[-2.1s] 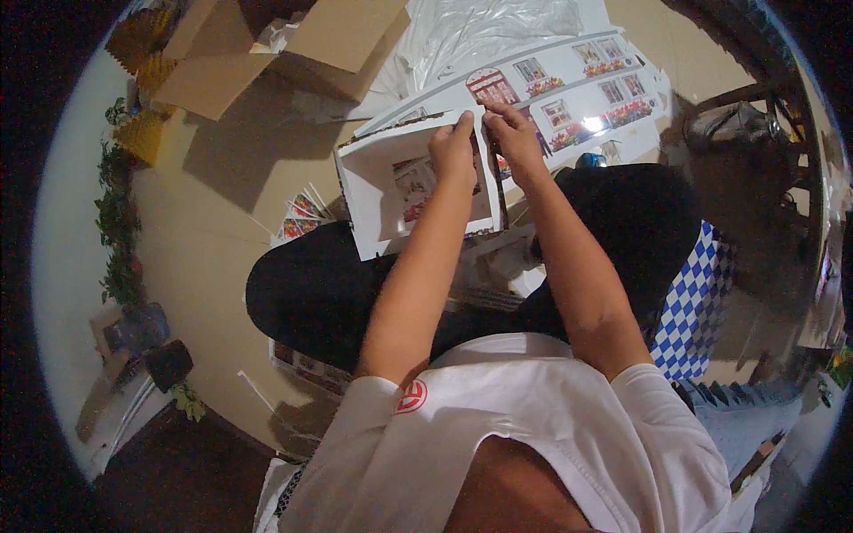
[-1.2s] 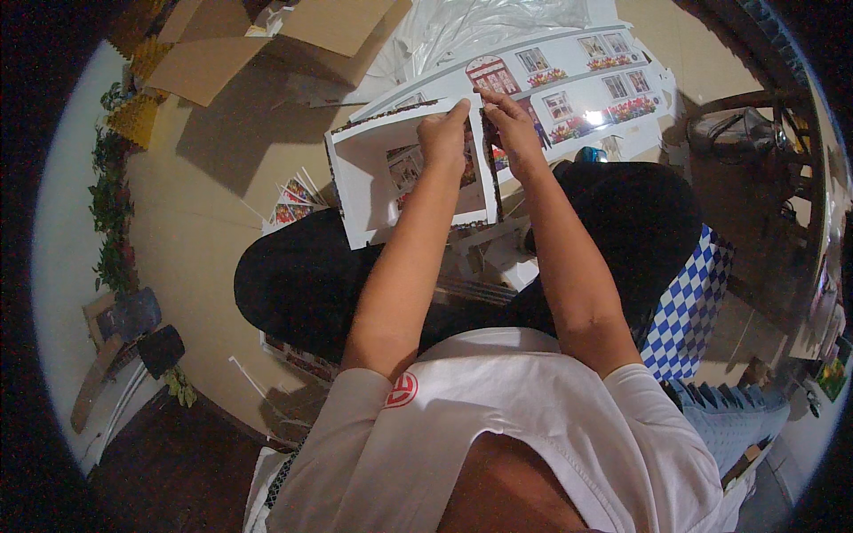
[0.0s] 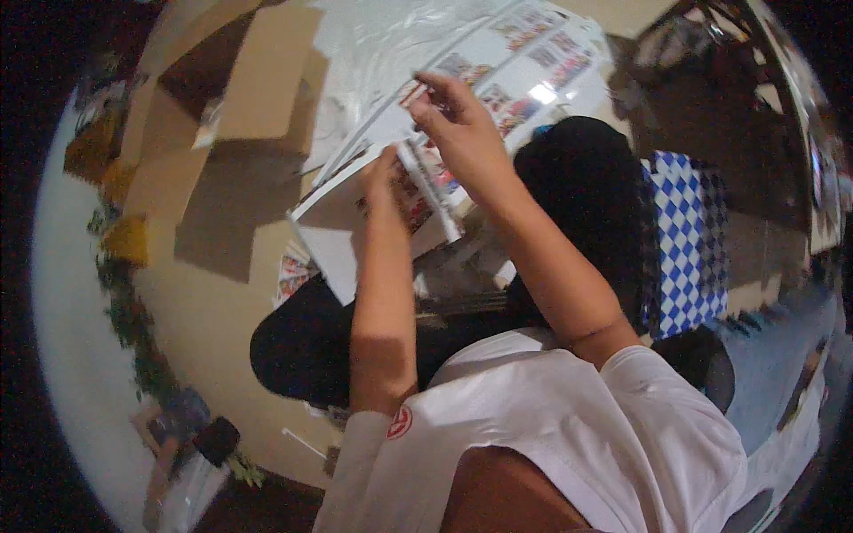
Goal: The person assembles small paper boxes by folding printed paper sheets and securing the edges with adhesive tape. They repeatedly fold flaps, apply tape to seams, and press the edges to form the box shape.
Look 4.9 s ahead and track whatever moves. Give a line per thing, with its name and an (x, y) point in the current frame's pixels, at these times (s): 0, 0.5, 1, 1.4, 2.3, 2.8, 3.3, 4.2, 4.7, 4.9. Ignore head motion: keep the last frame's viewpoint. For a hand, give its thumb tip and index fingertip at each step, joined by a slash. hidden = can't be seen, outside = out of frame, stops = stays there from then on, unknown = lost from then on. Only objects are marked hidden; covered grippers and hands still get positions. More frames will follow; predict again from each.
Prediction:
white paper box printed with windows and flowers: (377, 217) (384, 209) (380, 205) (381, 207) (373, 218) (380, 221) (388, 220) (391, 219) stops
left hand: (396, 145)/(401, 148) (380, 151)/(381, 154) (374, 154)/(376, 156) (373, 157)/(374, 158) (391, 149)/(395, 154) (411, 142)/(411, 141) (415, 141)/(415, 137) (412, 138)/(414, 139) stops
right hand: (420, 111)/(422, 76) (559, 162)/(561, 153) (545, 158)/(545, 162) (555, 169)/(553, 172) (561, 67)/(555, 70) (425, 132)/(439, 109) (420, 129)/(437, 108) (418, 129)/(440, 115) (421, 130)/(439, 122) (428, 145)/(444, 126)

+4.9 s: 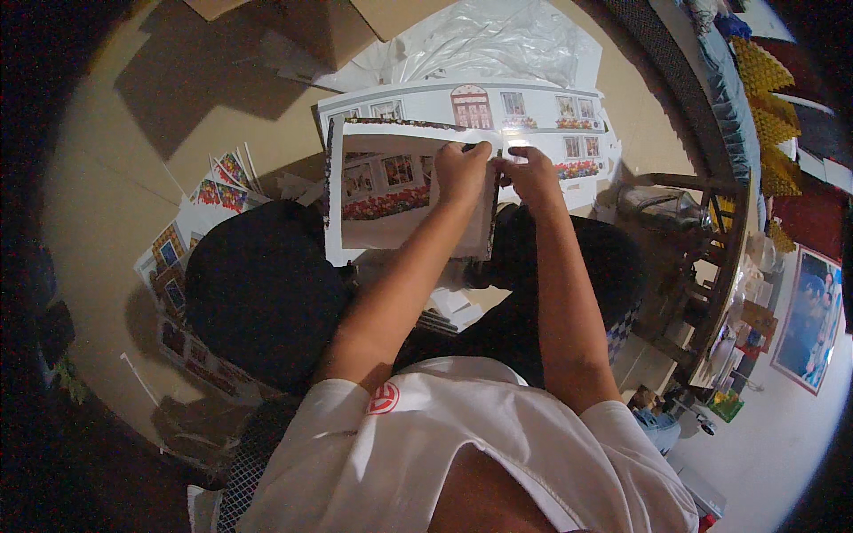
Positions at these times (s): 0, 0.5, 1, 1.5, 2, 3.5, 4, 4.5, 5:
white paper box printed with windows and flowers: (411, 192) (410, 192) (423, 198) (430, 190) (407, 193) (399, 185) (399, 184) (409, 191) (409, 186)
left hand: (483, 146)/(481, 151) (457, 157)/(446, 151) (343, 144)/(332, 124) (382, 112)/(371, 95) (435, 101)/(451, 90) (460, 124)/(457, 124) (459, 123)/(456, 124) (449, 119)/(444, 128) (433, 120)/(430, 126)
right hand: (497, 163)/(510, 157) (501, 151)/(513, 133) (505, 153)/(504, 146) (501, 168)/(511, 160) (477, 242)/(486, 230) (459, 185)/(472, 162) (460, 186)/(471, 166) (606, 231)/(607, 221) (520, 224)/(521, 222)

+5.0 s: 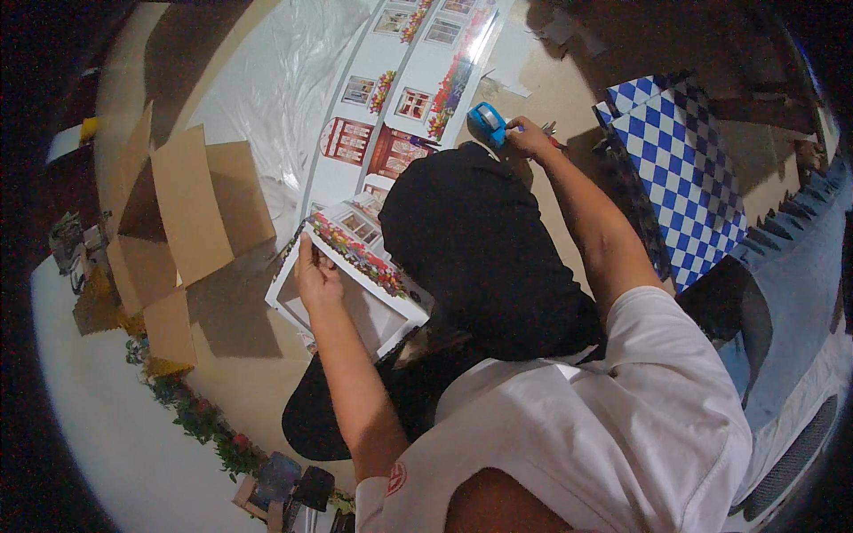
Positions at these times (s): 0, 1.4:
right hand: (502, 135)/(506, 129) (495, 112)/(498, 113)

